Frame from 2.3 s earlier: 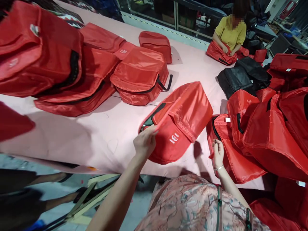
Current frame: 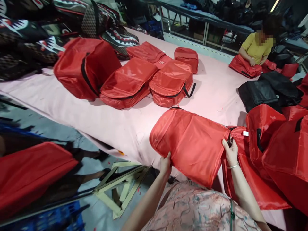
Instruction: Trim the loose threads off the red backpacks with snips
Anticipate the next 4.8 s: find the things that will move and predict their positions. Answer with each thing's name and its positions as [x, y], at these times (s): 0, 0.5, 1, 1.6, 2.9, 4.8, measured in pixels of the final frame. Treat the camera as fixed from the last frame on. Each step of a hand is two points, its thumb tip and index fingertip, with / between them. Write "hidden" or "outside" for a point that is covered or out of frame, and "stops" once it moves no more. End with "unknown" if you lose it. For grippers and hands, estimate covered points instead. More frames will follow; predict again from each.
red backpack with white logo: [191, 145] [188, 135] [188, 137] [184, 143] hidden [129, 66]
red backpack with white logo: hidden hidden hidden hidden outside [264, 109]
small black thread snips: [230, 141] [215, 170] [215, 171] [209, 179] [233, 163] hidden
right hand: [224, 141]/[225, 142] [218, 169]/[211, 166] [217, 170]/[211, 167] [215, 180]/[205, 174] [233, 164]/[229, 157] outside

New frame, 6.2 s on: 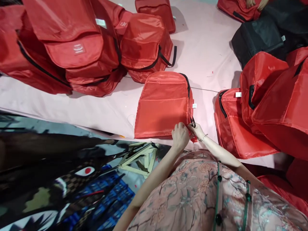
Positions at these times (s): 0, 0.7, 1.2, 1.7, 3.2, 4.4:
red backpack with white logo: [165, 106] [173, 105] [173, 106] [173, 105] [171, 105] [171, 105]
small black thread snips: [193, 123] [192, 135] [191, 133] [193, 133] [192, 125] [191, 125]
left hand: [188, 130]/[187, 130] [188, 128]/[188, 129] [188, 126]/[187, 128] [185, 123]/[186, 123] stops
right hand: [188, 125]/[189, 127] [192, 137]/[192, 135] [195, 135]/[195, 136] [195, 134]/[195, 136] [195, 127]/[195, 128] [193, 126]/[194, 127]

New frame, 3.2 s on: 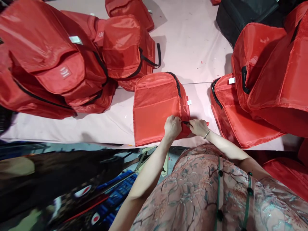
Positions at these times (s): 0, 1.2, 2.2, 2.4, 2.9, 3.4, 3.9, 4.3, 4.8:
red backpack with white logo: [160, 108] [159, 108] [153, 111] [161, 107] [157, 107] [136, 110] [136, 111] [139, 119] [143, 119]
small black thread snips: [187, 123] [185, 123] [182, 130] [199, 112] [203, 109] [192, 107] [176, 106] [165, 118] [158, 96]
left hand: [179, 121]/[180, 122] [180, 120]/[179, 121] [134, 139]/[137, 139] [154, 137]/[156, 138] [141, 130]/[145, 137] [170, 126]/[176, 117] [147, 117]/[154, 112] [142, 95]/[147, 94] [142, 93]/[147, 91]
right hand: [189, 125]/[190, 125] [187, 124]/[189, 124] [182, 133]/[179, 125] [197, 115]/[196, 108] [199, 110]/[201, 104] unknown

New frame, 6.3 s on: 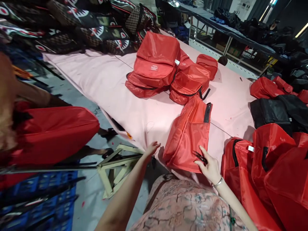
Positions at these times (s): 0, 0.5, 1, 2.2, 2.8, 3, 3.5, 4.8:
red backpack with white logo: [189, 136] [206, 136] [211, 137] [212, 128] stops
small black thread snips: [201, 158] [235, 160] [238, 165] [209, 157] [211, 159] [209, 161] [206, 162] [202, 159]
right hand: [197, 162]/[199, 148] [234, 161]/[231, 164] [234, 165]/[232, 165] [204, 155]/[204, 161] [205, 158]/[205, 162] [205, 160]/[204, 164] [206, 163]/[207, 163] [201, 161]/[202, 161]

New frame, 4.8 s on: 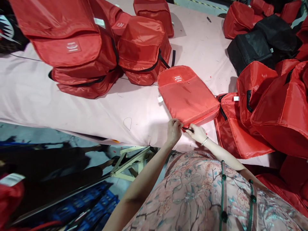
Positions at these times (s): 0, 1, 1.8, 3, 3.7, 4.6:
small black thread snips: [188, 129] [195, 126] [197, 126] [200, 125] [205, 124] [198, 126]
left hand: [181, 124]/[182, 125] [184, 129]/[184, 131] [187, 126]/[185, 127] [191, 125]/[192, 125] [192, 126]/[191, 125] [189, 122]/[190, 123]
right hand: [187, 131]/[189, 130] [195, 128]/[195, 130] [191, 127]/[193, 129] [200, 127]/[201, 125] [203, 125]/[203, 124] [201, 128]/[198, 127]

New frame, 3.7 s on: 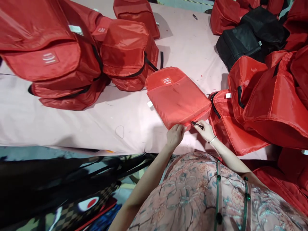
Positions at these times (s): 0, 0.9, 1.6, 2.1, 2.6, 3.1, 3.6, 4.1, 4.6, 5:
red backpack with white logo: [178, 98] [177, 98] [177, 97] [170, 103] [160, 105] [160, 105] [160, 105] [158, 106] [153, 124] [147, 126]
small black thread snips: [197, 125] [192, 128] [190, 127] [209, 121] [196, 119] [194, 119] [194, 117] [194, 117] [202, 118] [197, 116]
left hand: [185, 128]/[184, 127] [182, 125]/[183, 125] [182, 124]/[184, 125] [166, 131]/[167, 132] [189, 121]/[179, 111] [187, 119]/[180, 113] [187, 120]/[180, 113] [185, 122]/[178, 114] [154, 158]/[160, 146] [131, 155]/[134, 146]
right hand: [195, 126]/[195, 125] [194, 129]/[192, 128] [193, 128]/[191, 128] [206, 121]/[207, 119] [196, 119]/[195, 119] [196, 120]/[195, 119] [196, 118]/[195, 117] [197, 117]/[196, 117] [202, 120]/[202, 120] [195, 117]/[197, 118]

